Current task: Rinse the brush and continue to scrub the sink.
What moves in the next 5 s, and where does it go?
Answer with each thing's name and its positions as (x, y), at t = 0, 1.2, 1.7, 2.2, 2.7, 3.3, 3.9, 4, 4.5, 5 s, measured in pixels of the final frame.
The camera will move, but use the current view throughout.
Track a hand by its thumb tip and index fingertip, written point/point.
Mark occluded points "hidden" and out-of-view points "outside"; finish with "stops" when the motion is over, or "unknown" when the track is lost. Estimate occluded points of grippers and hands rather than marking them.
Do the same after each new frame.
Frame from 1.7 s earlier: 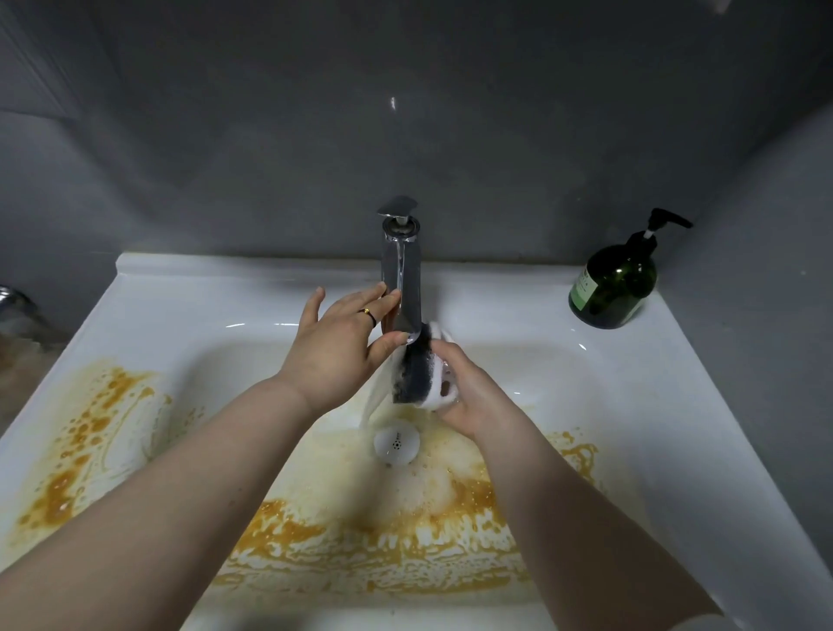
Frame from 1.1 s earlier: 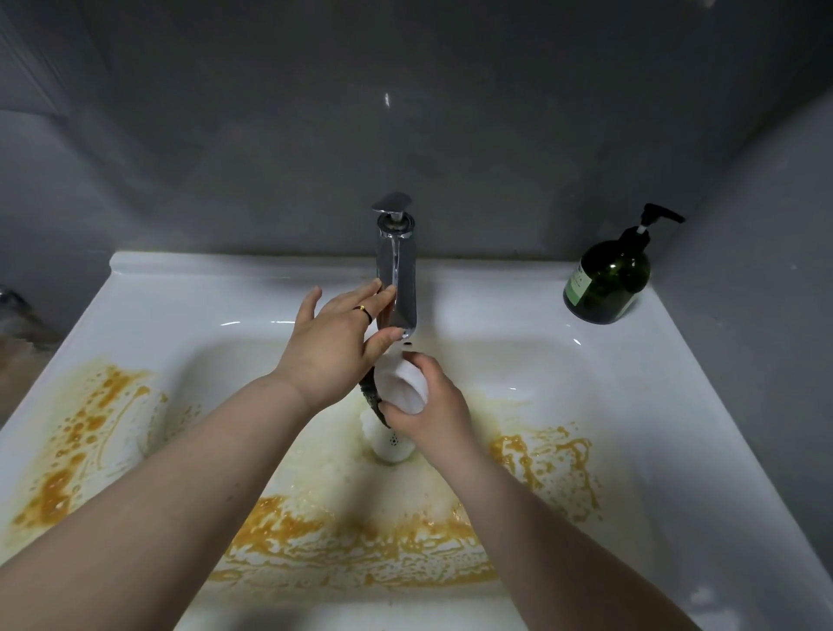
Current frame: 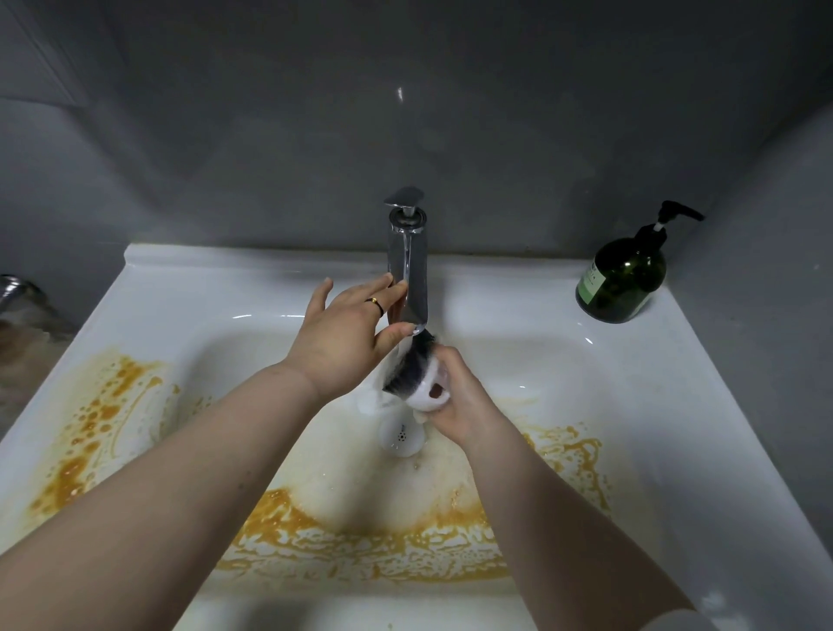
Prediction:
white scrub brush with dark bristles: (416, 372) (417, 374) (419, 389) (420, 364) (422, 376) (420, 384) (436, 383) (440, 394) (434, 428) (386, 433)
chrome faucet lever: (405, 196) (405, 196) (405, 196) (405, 196) (405, 196) (405, 196) (408, 204) (407, 207) (402, 213) (402, 213)
left hand: (411, 314)/(407, 268) (410, 314)/(406, 267) (410, 314)/(406, 266) (410, 313)/(406, 267) (410, 312)/(406, 270) (387, 284)/(377, 225) (381, 244)/(395, 190) (377, 263)/(394, 202) (248, 377)/(258, 345) (116, 474)/(131, 439)
right hand: (421, 347)/(404, 355) (420, 351)/(409, 358) (414, 359)/(408, 366) (419, 329)/(408, 334) (420, 345)/(413, 348) (416, 351)/(410, 355) (427, 354)/(429, 353) (428, 365)/(434, 362) (419, 409)/(432, 389) (370, 429)/(382, 404)

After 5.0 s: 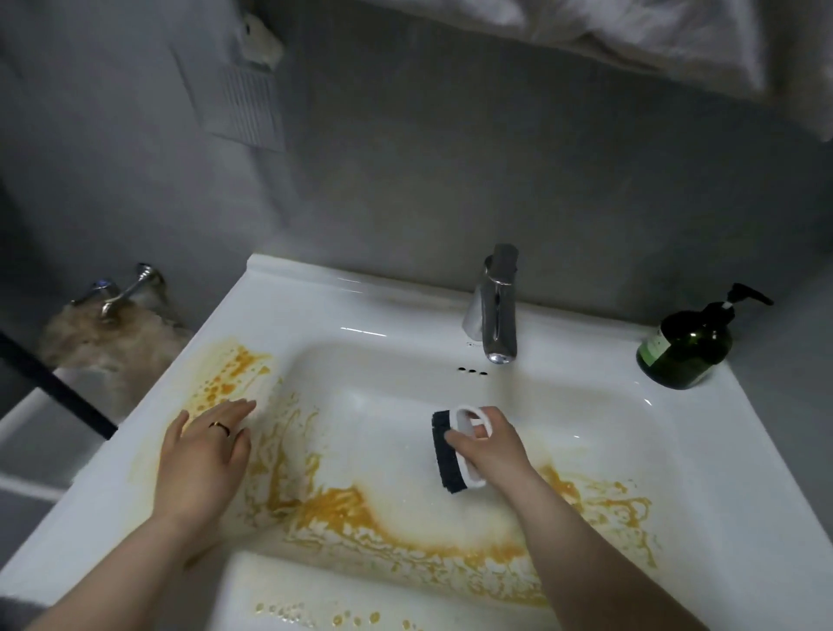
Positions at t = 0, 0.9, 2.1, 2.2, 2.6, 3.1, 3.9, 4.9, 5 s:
white scrub brush with dark bristles: (459, 450) (360, 439) (202, 372) (220, 367) (215, 381) (219, 348) (191, 377) (205, 409) (176, 403)
left hand: (239, 440)/(252, 414) (109, 441)/(116, 418) (110, 449)/(124, 436) (109, 467)/(119, 457) (94, 491)/(100, 474) (75, 465)/(93, 442) (60, 491)/(83, 486) (54, 496)/(80, 490) (52, 497)/(77, 490)
right hand: (446, 443)/(458, 424) (345, 445)/(363, 416) (191, 379)/(202, 351) (209, 376)/(219, 348) (203, 387)/(207, 356) (203, 358)/(213, 326) (177, 390)/(180, 356) (197, 420)/(186, 389) (167, 415)/(163, 380)

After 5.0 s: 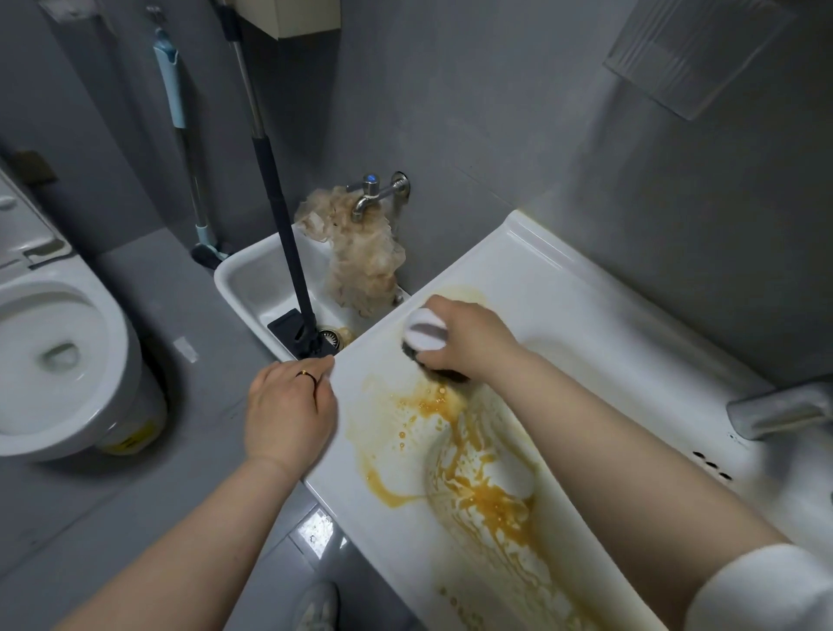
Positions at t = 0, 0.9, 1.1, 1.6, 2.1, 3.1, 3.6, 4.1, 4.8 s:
white scrub brush with dark bristles: (424, 340) (402, 434) (435, 378) (445, 327) (452, 333) (446, 312) (441, 351) (449, 326) (407, 453)
left hand: (321, 376)/(327, 373) (315, 377)/(322, 363) (317, 377)/(326, 366) (323, 372)/(329, 370) (323, 371)/(329, 370) (324, 372)/(329, 369) (322, 371)/(327, 369) (320, 370)/(329, 370) (316, 373)/(324, 351)
right hand: (416, 349)/(420, 311) (404, 444)/(382, 399) (428, 388)/(420, 347) (434, 340)/(447, 309) (442, 341)/(454, 306) (433, 315)/(433, 269) (431, 354)/(421, 307) (435, 323)/(436, 279) (402, 462)/(368, 408)

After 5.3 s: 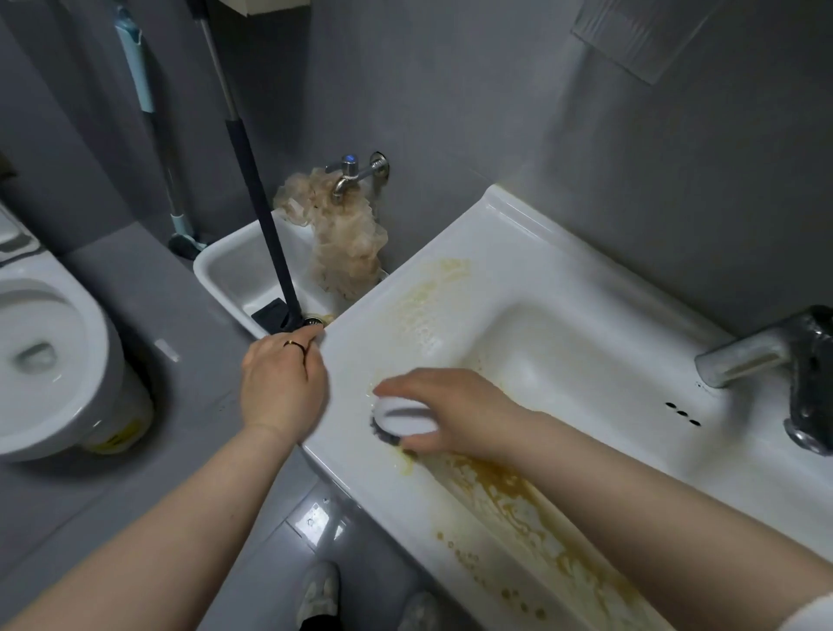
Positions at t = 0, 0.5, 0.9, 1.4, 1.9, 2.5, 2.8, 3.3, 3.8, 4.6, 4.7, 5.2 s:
white scrub brush with dark bristles: (401, 419) (409, 380) (440, 318) (475, 267) (414, 326) (460, 281) (450, 348) (477, 318) (453, 376) (488, 389) (508, 376) (488, 406)
left hand: (307, 341)/(313, 328) (310, 335)/(316, 324) (308, 350)/(316, 344) (317, 341)/(318, 343) (313, 349)/(314, 341) (315, 349)/(318, 341) (314, 348)/(316, 339) (319, 346)/(316, 337) (378, 395)/(377, 384) (386, 402)/(381, 390) stops
right hand: (394, 429)/(364, 378) (395, 381)/(391, 333) (429, 317)/(426, 277) (465, 261)/(474, 229) (408, 325)/(394, 284) (448, 282)/(449, 244) (442, 354)/(415, 315) (467, 319)/(468, 274) (442, 388)/(456, 341) (473, 391)/(495, 361) (492, 372)/(518, 350) (474, 411)/(491, 360)

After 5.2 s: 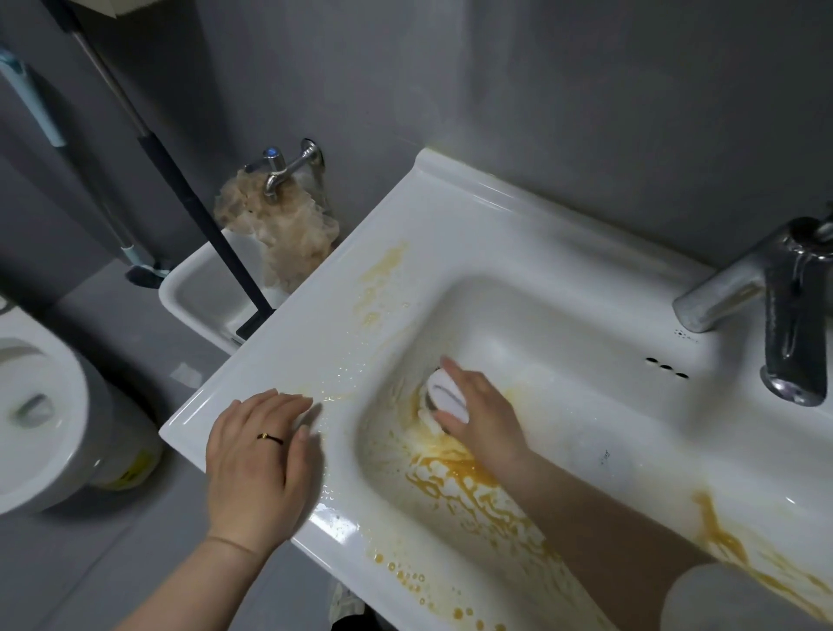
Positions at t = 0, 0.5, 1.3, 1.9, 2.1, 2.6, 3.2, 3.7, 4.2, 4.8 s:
white scrub brush with dark bristles: (445, 397) (481, 390) (437, 473) (458, 493) (466, 508) (468, 515) (363, 504) (463, 573) outside (551, 588)
left hand: (300, 420)/(306, 403) (301, 420)/(309, 404) (303, 422)/(305, 405) (304, 420)/(303, 404) (301, 421)/(302, 406) (303, 424)/(308, 406) (301, 434)/(310, 411) (353, 536)/(347, 490) (409, 561)/(392, 510) (417, 503)/(407, 470)
right hand: (430, 405)/(443, 345) (470, 385)/(482, 344) (413, 476)/(410, 428) (431, 477)/(426, 441) (441, 494)/(430, 458) (453, 542)/(430, 479) (360, 526)/(334, 460) (469, 596)/(422, 532) outside/(554, 621) (532, 599)/(504, 548)

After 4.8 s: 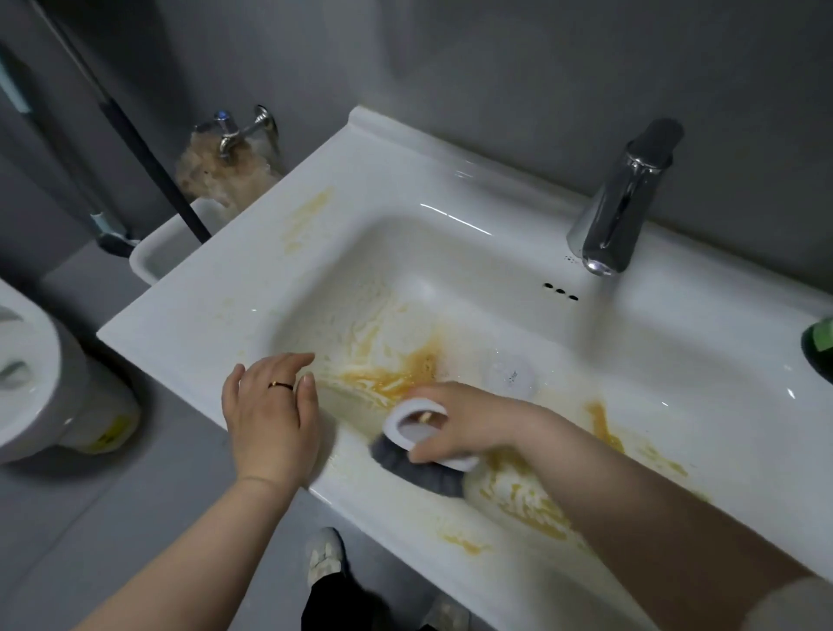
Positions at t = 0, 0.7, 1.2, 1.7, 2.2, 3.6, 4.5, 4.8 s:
white scrub brush with dark bristles: (423, 449) (386, 408) (373, 399) (427, 446) (476, 459) (486, 469) (533, 512) (570, 532)
left hand: (300, 370)/(308, 361) (298, 370)/(309, 364) (297, 370)/(307, 362) (299, 370)/(309, 364) (305, 371)/(312, 363) (313, 374)/(316, 365) (316, 377)/(324, 376) (438, 446)/(435, 441)
right hand: (403, 455)/(388, 422) (362, 405)/(371, 382) (349, 394)/(364, 373) (401, 433)/(410, 414) (451, 455)/(464, 436) (457, 459)/(470, 445) (503, 498)/(520, 480) (535, 518)/(550, 499)

